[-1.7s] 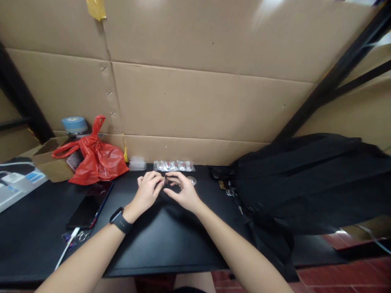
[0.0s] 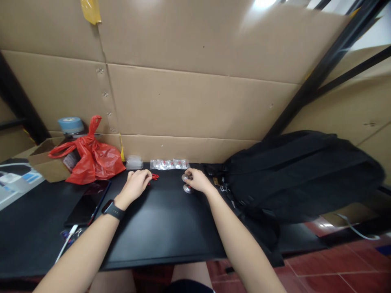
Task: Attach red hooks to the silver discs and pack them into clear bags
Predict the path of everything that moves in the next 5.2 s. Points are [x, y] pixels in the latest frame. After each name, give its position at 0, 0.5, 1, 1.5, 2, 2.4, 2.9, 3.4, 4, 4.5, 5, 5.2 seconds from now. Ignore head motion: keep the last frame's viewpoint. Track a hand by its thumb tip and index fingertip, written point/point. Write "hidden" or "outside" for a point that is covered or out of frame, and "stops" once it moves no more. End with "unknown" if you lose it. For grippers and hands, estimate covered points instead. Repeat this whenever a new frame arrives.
silver disc: [187, 189] hidden hidden hidden hidden hidden hidden hidden hidden hidden [187, 189] [173, 185]
silver disc: [186, 177] [168, 174] [163, 179] [163, 178] [163, 179] [162, 180] [163, 176] [163, 176] [163, 177] [164, 185] stops
red hook: hidden hidden hidden hidden hidden hidden hidden hidden hidden hidden [190, 186] [176, 184]
red hook: [155, 181] [161, 179] [157, 178] [157, 178] [159, 179] [159, 179] [159, 178] [160, 177] [158, 177] [163, 186] stops
left hand: [151, 177]/[151, 180] [161, 180]/[161, 180] [161, 179]/[162, 180] [159, 179]/[161, 179] [163, 181]/[164, 180] [166, 181]/[166, 182] [162, 177]/[164, 178] [161, 179]/[163, 178] [159, 177]/[161, 177] [165, 188]/[166, 188] [162, 184]/[163, 187] [161, 183]/[163, 184]
right hand: [186, 180]/[185, 177] [170, 181]/[171, 173] [164, 187]/[166, 179] [162, 187]/[166, 179] [163, 183]/[166, 179] [163, 183]/[166, 179] [163, 183]/[165, 174] [163, 183]/[166, 176] [165, 180]/[163, 182] [169, 183]/[169, 186] [191, 189]/[191, 190] [176, 186]/[177, 185]

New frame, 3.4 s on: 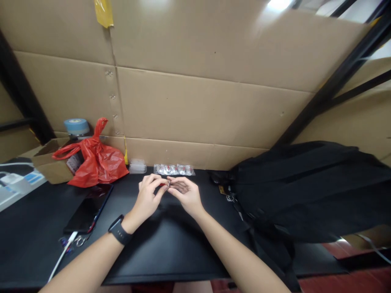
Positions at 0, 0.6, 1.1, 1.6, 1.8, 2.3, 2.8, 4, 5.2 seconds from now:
silver disc: hidden hidden hidden [192, 196] [178, 192] [170, 190] [174, 182] [187, 193] [185, 197]
silver disc: [169, 184] [168, 184] [169, 193] [170, 192] [169, 190] [168, 191] [173, 182] [187, 193] [184, 197]
red hook: hidden hidden hidden [195, 194] [182, 192] [173, 191] hidden [193, 193] [188, 196]
red hook: [165, 184] [164, 184] [168, 194] [167, 191] [167, 190] [165, 190] [168, 184] [184, 193] hidden
small clear bag: hidden hidden hidden hidden hidden [138, 167] [138, 167] [176, 192] [176, 193]
left hand: [167, 186]/[168, 185] [164, 184]/[166, 184] [169, 195]/[170, 195] [167, 191]/[167, 194] [166, 190]/[167, 191] [167, 189]/[167, 189] [148, 180]/[149, 176] [178, 213]/[184, 203] [179, 215]/[185, 210]
right hand: [168, 191]/[172, 183] [170, 187]/[169, 190] [174, 191]/[174, 194] [196, 198]/[196, 198] [181, 193]/[182, 193] [171, 191]/[168, 182] [172, 190]/[171, 178] [189, 202]/[182, 191] [189, 206]/[184, 195]

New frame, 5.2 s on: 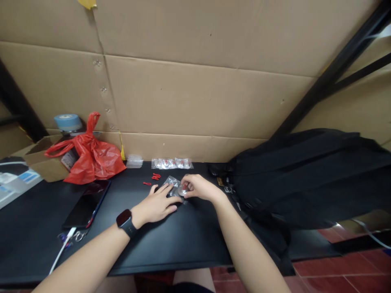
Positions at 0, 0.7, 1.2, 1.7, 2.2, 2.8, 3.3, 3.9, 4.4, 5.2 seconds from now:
silver disc: [183, 190] [178, 189] [175, 184] [171, 178] [175, 179] hidden hidden hidden hidden hidden
silver disc: [182, 190] [178, 189] [174, 184] [171, 178] [175, 179] hidden hidden hidden hidden hidden
red hook: hidden [180, 193] [178, 188] [175, 182] hidden hidden hidden hidden hidden hidden
small clear bag: [173, 186] [172, 187] [172, 188] [171, 183] [174, 183] [174, 182] [174, 188] [170, 186] [174, 174] [173, 172]
left hand: [176, 207]/[183, 202] [175, 210]/[181, 204] [174, 210]/[179, 205] [173, 206]/[175, 202] [170, 202]/[174, 181] [168, 187]/[167, 175] [167, 190]/[172, 187] [165, 185]/[166, 189] [155, 179]/[156, 181] [153, 184]/[152, 186]
right hand: [186, 198]/[182, 188] [184, 193]/[180, 188] [175, 186]/[175, 183] [176, 186]/[176, 185] [185, 190]/[176, 186] [181, 184]/[181, 189] [179, 185]/[178, 185] [175, 187]/[171, 185] [183, 178]/[180, 167] [192, 185]/[188, 178]

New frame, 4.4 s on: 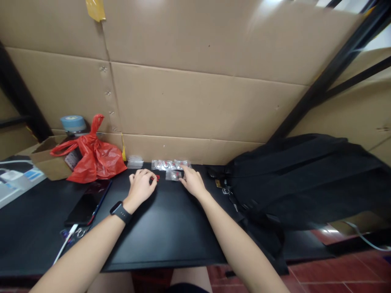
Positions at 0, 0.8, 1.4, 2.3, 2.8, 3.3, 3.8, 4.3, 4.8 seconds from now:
silver disc: hidden [188, 181] [181, 176] [163, 177] [164, 178] [165, 178] [164, 178] [168, 177] [166, 180]
red hook: hidden [154, 183] [156, 181] [160, 177] [158, 178] [161, 179] [162, 178] [158, 178] [159, 180]
left hand: [155, 179]/[155, 181] [153, 184]/[152, 186] [158, 178]/[157, 181] [160, 178]/[163, 180] [161, 179]/[164, 182] [162, 180]/[163, 180] [161, 180]/[162, 180] [162, 179]/[163, 177] [164, 181]/[165, 182]
right hand: [182, 179]/[179, 168] [190, 187]/[187, 180] [181, 182]/[180, 172] [162, 191]/[165, 176] [162, 189]/[166, 177] [163, 189]/[167, 176] [164, 189]/[167, 176] [167, 187]/[171, 174] [166, 193]/[169, 177]

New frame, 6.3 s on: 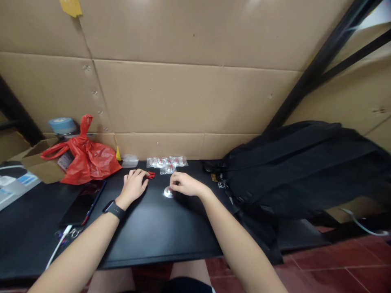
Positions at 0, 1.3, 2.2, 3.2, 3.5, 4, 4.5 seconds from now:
silver disc: [168, 192] [166, 192] [166, 192] [168, 192] [170, 192] [159, 180] [156, 180]
silver disc: hidden [157, 176] [158, 177] [157, 191] [157, 192] [158, 181] [156, 180]
red hook: [171, 189] hidden hidden [172, 189] [173, 189] [162, 180] hidden
red hook: [150, 176] [155, 177] [156, 177] [155, 189] [156, 189] [155, 181] [154, 181]
left hand: [147, 180]/[149, 177] [154, 177]/[155, 179] [155, 178]/[156, 178] [153, 190]/[157, 190] [156, 190]/[159, 192] [155, 179]/[157, 180] [154, 179]/[156, 179]
right hand: [170, 187]/[172, 191] [158, 185]/[158, 172] [159, 177]/[158, 181] [172, 193]/[170, 191] [173, 190]/[172, 192] [158, 181]/[162, 181] [155, 184]/[156, 173]

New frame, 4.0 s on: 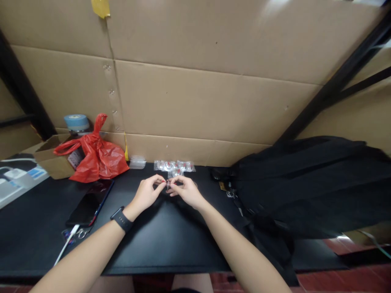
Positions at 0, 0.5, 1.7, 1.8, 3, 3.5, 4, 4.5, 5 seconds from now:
silver disc: [169, 185] [167, 184] [190, 170] [188, 171] [182, 194] [178, 188] [174, 183] hidden hidden
silver disc: [167, 185] [165, 184] [188, 170] [187, 171] [181, 194] [178, 188] [174, 183] hidden hidden
red hook: [172, 185] hidden [193, 170] [193, 170] hidden hidden hidden hidden hidden
small clear bag: [137, 162] [137, 162] [179, 193] [181, 196] [174, 190] [175, 192] [176, 190] [173, 187] [170, 186]
left hand: [165, 184]/[167, 184] [164, 182]/[165, 183] [169, 206]/[170, 208] [173, 210]/[173, 211] [178, 216]/[185, 206] [176, 216]/[183, 207] [165, 202]/[174, 189] [166, 188]/[170, 185] [165, 189]/[166, 187]
right hand: [168, 185]/[171, 186] [166, 188]/[166, 177] [186, 176]/[186, 164] [186, 178]/[185, 167] [188, 199]/[176, 186] [176, 188]/[173, 184] [186, 203]/[176, 190] [180, 187]/[181, 193] [173, 191]/[170, 182]

